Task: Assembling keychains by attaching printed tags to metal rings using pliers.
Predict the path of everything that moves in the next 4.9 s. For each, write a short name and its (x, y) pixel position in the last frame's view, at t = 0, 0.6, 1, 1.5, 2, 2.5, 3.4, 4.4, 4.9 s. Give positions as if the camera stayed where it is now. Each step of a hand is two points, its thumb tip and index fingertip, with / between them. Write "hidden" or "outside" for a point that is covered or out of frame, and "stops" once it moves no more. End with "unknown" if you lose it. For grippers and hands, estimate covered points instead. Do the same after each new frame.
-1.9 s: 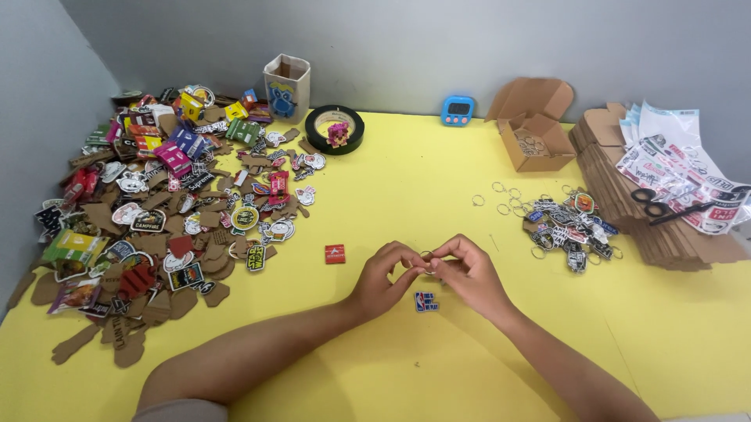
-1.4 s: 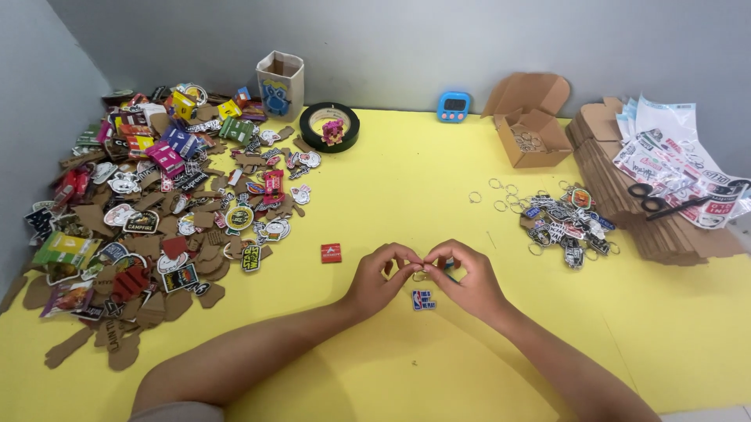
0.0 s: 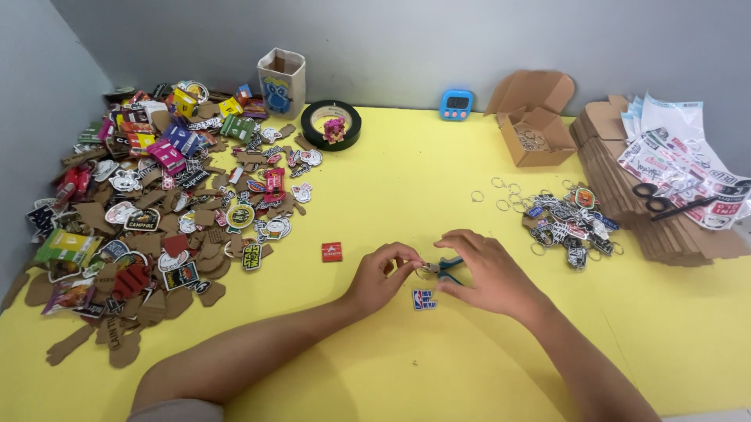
teal-handled pliers: (446, 270) (470, 234) (449, 261) (443, 263) (442, 264) (441, 265) (442, 272) (455, 249) (454, 241)
left hand: (418, 264)/(420, 262) (416, 257)/(418, 257) (413, 253)/(414, 253) (415, 257)/(414, 256) (414, 259)/(416, 256) (411, 261)/(411, 263) (415, 272)/(410, 282) (416, 269)/(420, 278) (418, 272)/(421, 278)
right hand: (441, 284)/(440, 248) (478, 223)/(457, 212) (443, 267)/(443, 255) (442, 268)/(445, 259) (443, 268)/(446, 260) (441, 270)/(443, 262) (449, 270)/(446, 267) (444, 263)/(449, 235) (426, 275)/(421, 265)

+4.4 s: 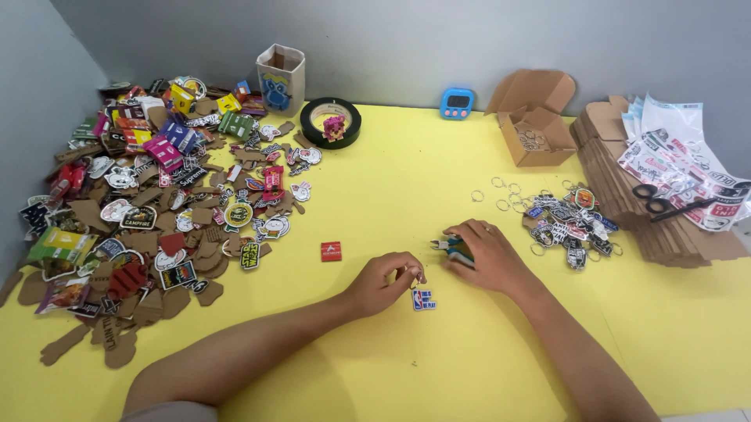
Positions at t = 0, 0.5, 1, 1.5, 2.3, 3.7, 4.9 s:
metal key ring with short chain: (418, 279) (422, 277) (424, 264) (429, 283) (421, 266) (439, 259) hidden
blue and white NBA tag: (424, 300) (424, 300) (424, 300) (424, 300) (424, 300) (423, 298) (420, 269)
left hand: (416, 269)/(421, 278) (419, 272)/(421, 278) (413, 261)/(414, 257) (421, 274)/(428, 261) (416, 267)/(413, 262) (421, 306)/(414, 288) (410, 271)/(411, 264)
right hand: (444, 263)/(449, 235) (427, 275)/(422, 265) (432, 267)/(431, 265) (431, 273)/(445, 262) (420, 272)/(420, 262) (441, 262)/(441, 257) (432, 266)/(430, 265)

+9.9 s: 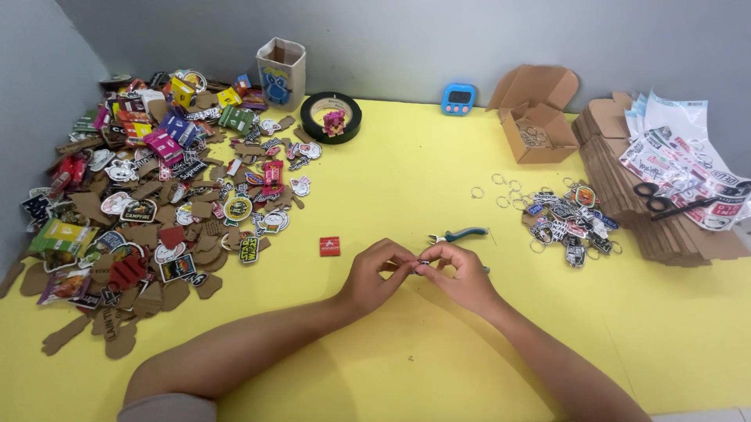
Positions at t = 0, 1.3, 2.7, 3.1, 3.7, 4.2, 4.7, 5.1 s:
blue and white NBA tag: (420, 266) (416, 270) (388, 267) stops

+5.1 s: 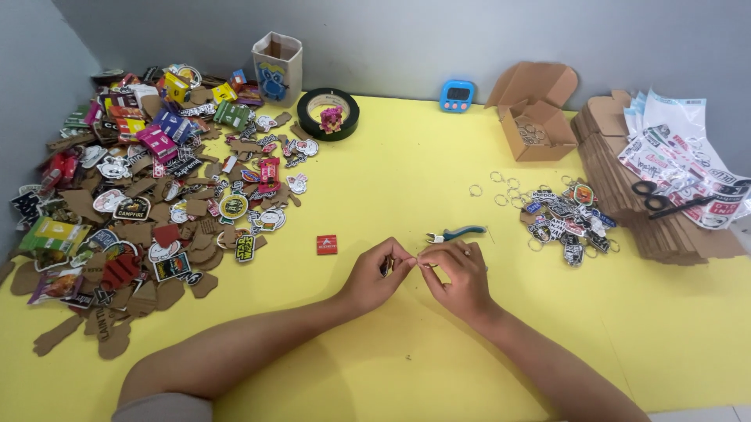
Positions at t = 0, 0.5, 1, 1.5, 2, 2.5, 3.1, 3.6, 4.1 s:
blue and white NBA tag: (386, 266) (385, 266) (400, 265) (414, 263) stops
left hand: (412, 260)/(409, 261) (411, 262)/(408, 263) (383, 264)/(400, 255) (411, 265)/(406, 259) stops

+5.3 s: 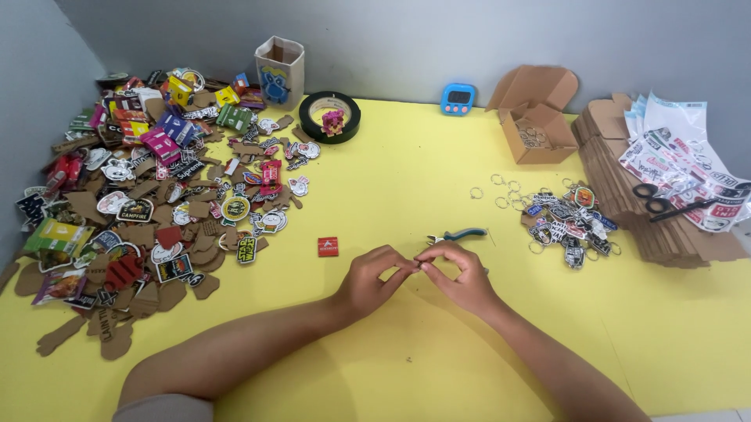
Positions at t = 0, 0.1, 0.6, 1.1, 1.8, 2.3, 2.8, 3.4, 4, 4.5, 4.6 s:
metal key ring with short chain: hidden hidden (426, 277) (423, 277) (423, 280) (423, 294) (420, 290) (419, 280) hidden hidden hidden
blue and white NBA tag: (414, 265) (414, 265) (416, 268) (418, 269) (419, 271) (424, 285) (426, 284) (420, 273) stops
left hand: (411, 268)/(413, 269) (414, 268)/(413, 271) (413, 269)/(410, 273) (412, 269)/(411, 272) (414, 271)/(413, 271) (421, 282)/(420, 274) (420, 281)/(420, 273) (417, 270)/(414, 263) (425, 284)/(420, 266) (420, 274)/(418, 269) (417, 270)/(417, 265)
right hand: (423, 265)/(418, 259) (421, 266)/(417, 261) (423, 269)/(422, 267) (425, 271)/(423, 268) (424, 269)/(422, 266) (428, 279)/(428, 278) (430, 275)/(429, 275) (428, 268)/(424, 262) (428, 271)/(428, 270) (427, 269)/(426, 268) (434, 265)/(430, 259)

